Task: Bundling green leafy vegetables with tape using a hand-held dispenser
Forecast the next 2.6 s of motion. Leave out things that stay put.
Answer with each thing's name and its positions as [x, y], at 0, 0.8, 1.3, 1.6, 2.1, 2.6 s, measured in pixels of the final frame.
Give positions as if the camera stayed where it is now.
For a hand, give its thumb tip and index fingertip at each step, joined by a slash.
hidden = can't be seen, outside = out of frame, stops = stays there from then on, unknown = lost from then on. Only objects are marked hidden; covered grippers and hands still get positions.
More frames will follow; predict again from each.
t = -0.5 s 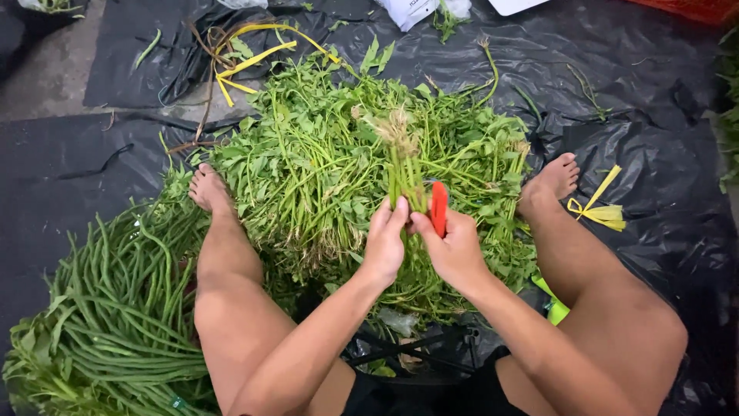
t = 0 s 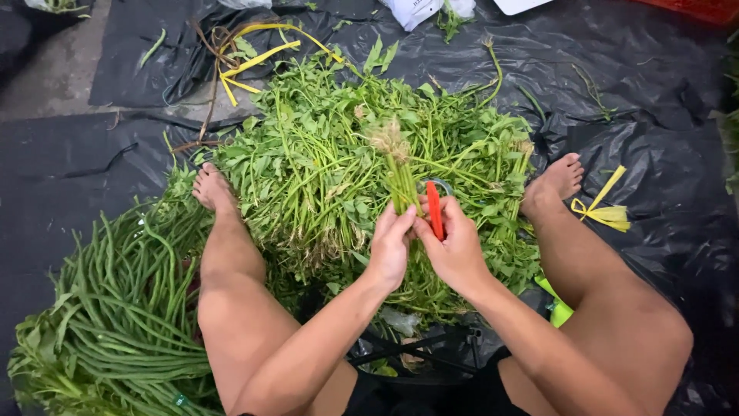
bunch of leafy greens with roots: [404, 199] [371, 203] [274, 174] [232, 172] [232, 166] [371, 192]
red hand-held cutter: [434, 210] [460, 196] [441, 201] [419, 236] [416, 217] [501, 193]
left hand: [414, 202]/[427, 193] [366, 182]/[384, 184] [261, 151]/[288, 181] [216, 150]/[254, 174] [236, 147]/[263, 166] [406, 192]/[391, 196]
right hand: [415, 218]/[423, 209] [432, 207]/[424, 207] [440, 219]/[444, 218] [411, 251]/[428, 225] [407, 227]/[412, 232] [466, 192]/[493, 163]

